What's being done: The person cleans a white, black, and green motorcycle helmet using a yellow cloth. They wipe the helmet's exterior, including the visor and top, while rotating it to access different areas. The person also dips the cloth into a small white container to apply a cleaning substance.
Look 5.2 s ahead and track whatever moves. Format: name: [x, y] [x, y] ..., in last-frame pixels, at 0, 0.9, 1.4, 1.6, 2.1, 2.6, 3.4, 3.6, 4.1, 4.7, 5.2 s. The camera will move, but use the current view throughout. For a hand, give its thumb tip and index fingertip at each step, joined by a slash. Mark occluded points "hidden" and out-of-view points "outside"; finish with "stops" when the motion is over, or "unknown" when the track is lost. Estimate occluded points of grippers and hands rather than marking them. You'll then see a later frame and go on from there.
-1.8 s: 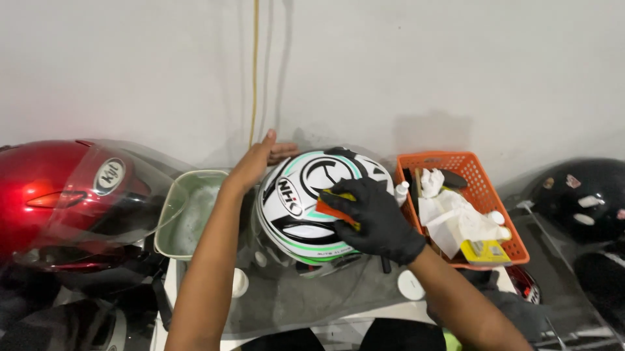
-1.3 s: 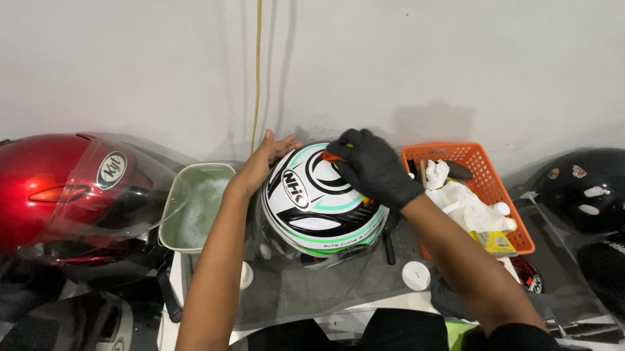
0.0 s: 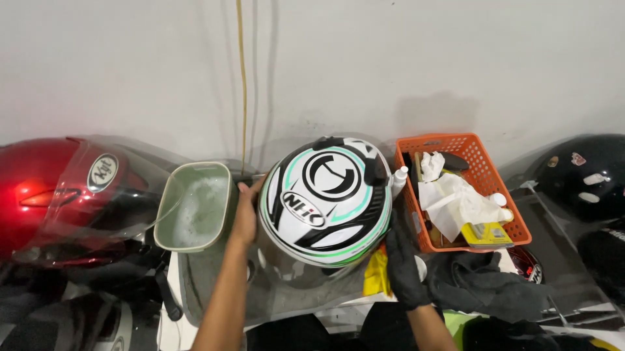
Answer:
yellow and orange cloth: [377, 273] [400, 196] [344, 188] [351, 193] [306, 226] [309, 228] [313, 245] [309, 225] [361, 225] [335, 229] [304, 220]
left hand: [241, 185]/[274, 173] [256, 251]/[250, 216] [285, 227]/[260, 184] [293, 226]/[261, 185] [285, 220]/[258, 185] [280, 218]/[254, 186] [281, 218]/[249, 186] [281, 218]/[248, 185] [280, 218]/[246, 185] [280, 217]/[249, 184] [280, 218]/[251, 184]
right hand: [391, 234]/[391, 212] [390, 197]/[406, 171] [339, 202]/[328, 176] [342, 204]/[336, 191] [293, 230]/[298, 223] [299, 231]/[307, 218] [301, 247]/[311, 239] [295, 228]/[304, 222] [341, 233]/[359, 231] [320, 228]/[335, 227] [298, 237]/[298, 224]

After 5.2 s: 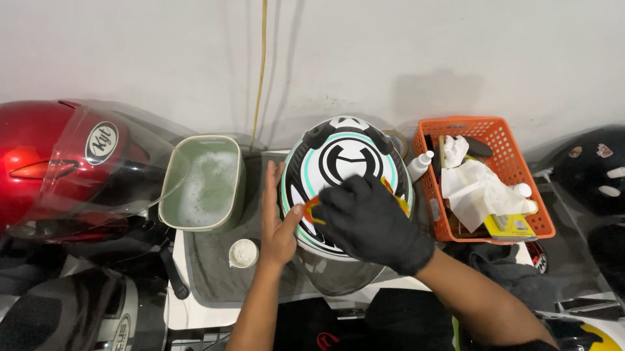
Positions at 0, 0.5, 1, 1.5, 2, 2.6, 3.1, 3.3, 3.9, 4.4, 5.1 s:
yellow and orange cloth: [327, 208] [355, 209] [363, 240] [403, 230] [407, 225] [405, 219] [388, 189] [376, 181] [378, 201] [373, 210] [340, 178]
left hand: [300, 203]/[268, 165] [300, 203]/[273, 165] [298, 203]/[275, 165] [300, 206]/[278, 167] stops
right hand: [321, 225]/[321, 212] [344, 276]/[340, 217] [326, 296]/[329, 250] [386, 285]/[398, 236] [387, 284]/[402, 225] [384, 255]/[409, 207] [368, 274]/[370, 189] [363, 249]/[370, 177] [375, 285]/[365, 201] [364, 302]/[340, 219] [338, 246]/[317, 169]

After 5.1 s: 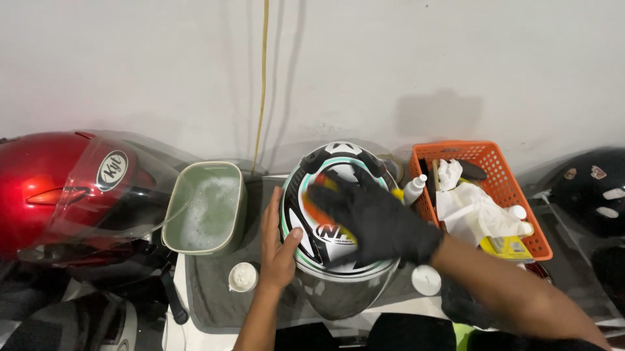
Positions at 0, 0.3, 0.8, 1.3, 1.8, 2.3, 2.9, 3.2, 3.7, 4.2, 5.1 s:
yellow and orange cloth: [330, 202] [328, 190] [344, 234] [340, 224] [346, 217] [362, 197] [366, 200] [349, 240] [350, 220] [355, 197] [340, 235]
right hand: [329, 268]/[308, 193] [324, 257]/[303, 184] [340, 313]/[311, 233] [336, 307]/[304, 230] [344, 298]/[321, 218] [360, 259]/[349, 185] [356, 261]/[354, 187] [339, 320]/[317, 251] [342, 296]/[317, 218] [344, 243]/[331, 174] [321, 310]/[302, 241]

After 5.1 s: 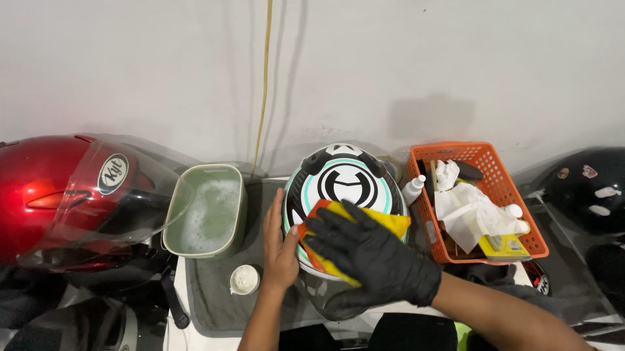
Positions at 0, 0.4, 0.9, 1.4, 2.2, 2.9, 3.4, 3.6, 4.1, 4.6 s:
yellow and orange cloth: [344, 234] [390, 194] [357, 238] [392, 199] [367, 260] [396, 258] [388, 261] [378, 271] [369, 231] [444, 299]
left hand: [294, 225]/[278, 192] [293, 225]/[276, 192] [295, 223]/[280, 191] [295, 222]/[280, 191] [293, 225]/[278, 192] [294, 223]/[278, 192] [292, 224]/[277, 192] [292, 224]/[276, 191] [291, 224]/[273, 192] [255, 295]/[227, 270]
right hand: [326, 308]/[307, 240] [386, 193]/[383, 162] [334, 288]/[343, 216] [385, 206]/[389, 167] [337, 301]/[360, 255] [397, 264]/[391, 247] [390, 270]/[379, 257] [385, 272]/[372, 261] [334, 289]/[323, 258] [446, 294]/[446, 270]

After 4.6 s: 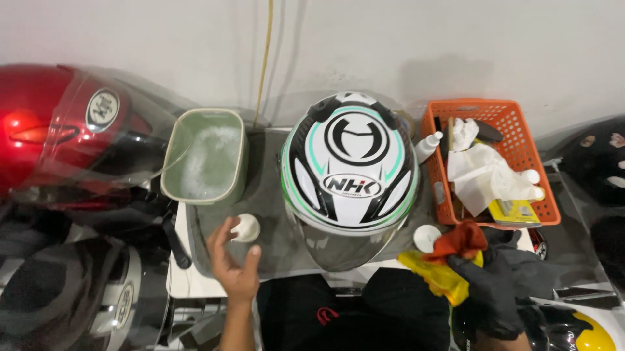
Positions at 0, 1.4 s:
yellow and orange cloth: [447, 261] [418, 252]
small white container of paste: [246, 228] [263, 258]
left hand: [256, 245]/[228, 220] [287, 268]/[252, 237]
right hand: [451, 257]/[453, 233] [447, 234]/[423, 229]

